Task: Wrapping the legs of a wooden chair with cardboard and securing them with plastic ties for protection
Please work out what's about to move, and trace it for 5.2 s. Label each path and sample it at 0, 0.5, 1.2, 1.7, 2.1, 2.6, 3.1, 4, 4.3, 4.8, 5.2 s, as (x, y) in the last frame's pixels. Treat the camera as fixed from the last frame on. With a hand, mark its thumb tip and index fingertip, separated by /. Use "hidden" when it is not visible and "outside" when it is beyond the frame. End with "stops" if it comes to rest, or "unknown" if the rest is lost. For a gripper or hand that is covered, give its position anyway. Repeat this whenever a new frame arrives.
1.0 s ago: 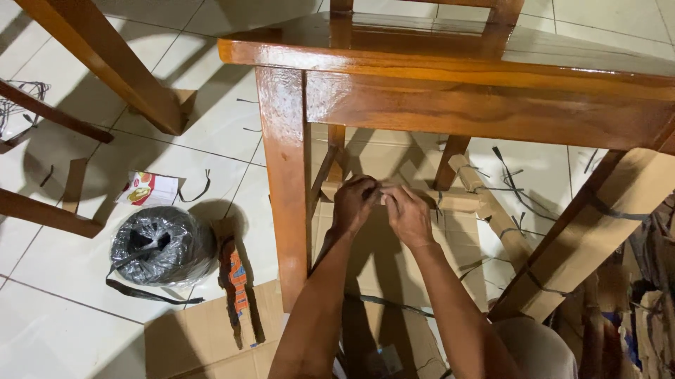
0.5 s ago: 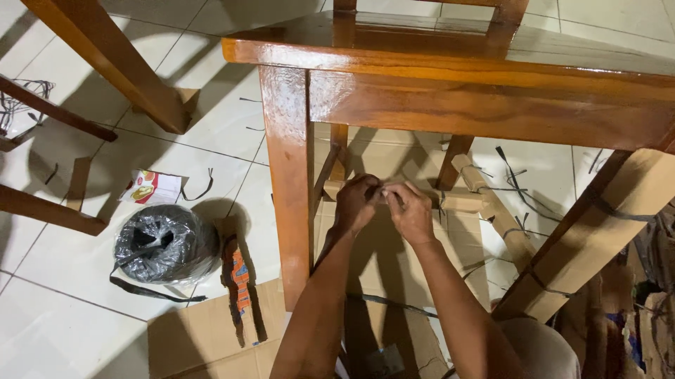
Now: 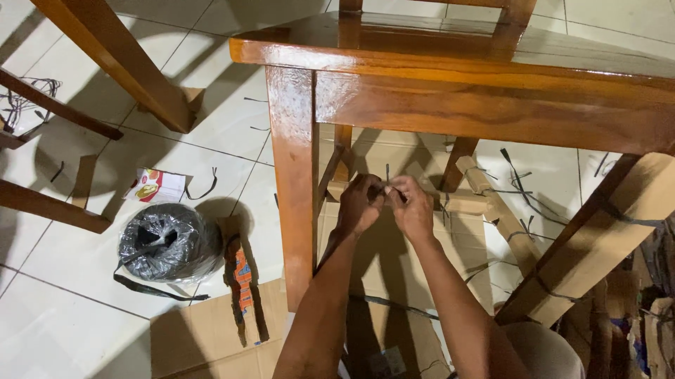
right hand: (389, 188)/(391, 183) (388, 192)/(386, 190) (389, 195)/(386, 193) (387, 193)/(385, 193) (386, 194)/(385, 198) (388, 190)/(388, 194) (387, 192)/(386, 189) (387, 215)/(386, 211) (386, 216)/(386, 213) (383, 217)/(384, 223) (377, 230)/(377, 235)

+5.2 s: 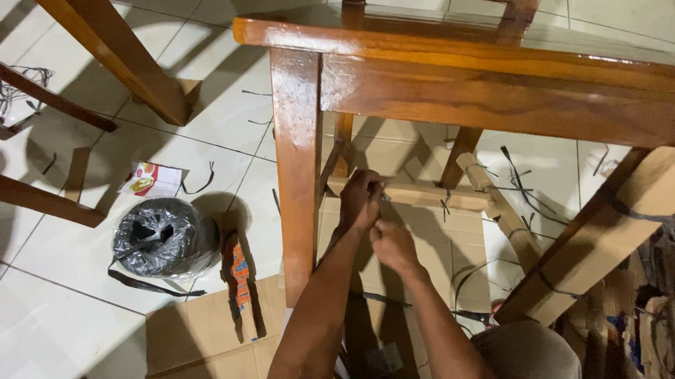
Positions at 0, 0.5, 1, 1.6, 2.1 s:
glossy wooden chair: (466, 95) (466, 95) (466, 95) (495, 89) (501, 163)
left hand: (381, 184)/(380, 180) (381, 186)/(379, 179) (386, 210)/(387, 211) (325, 263)/(298, 243) (323, 278)/(295, 263)
right hand: (378, 227)/(377, 232) (424, 207)/(427, 182) (435, 208)/(427, 186) (432, 208)/(428, 184) (450, 242)/(449, 216)

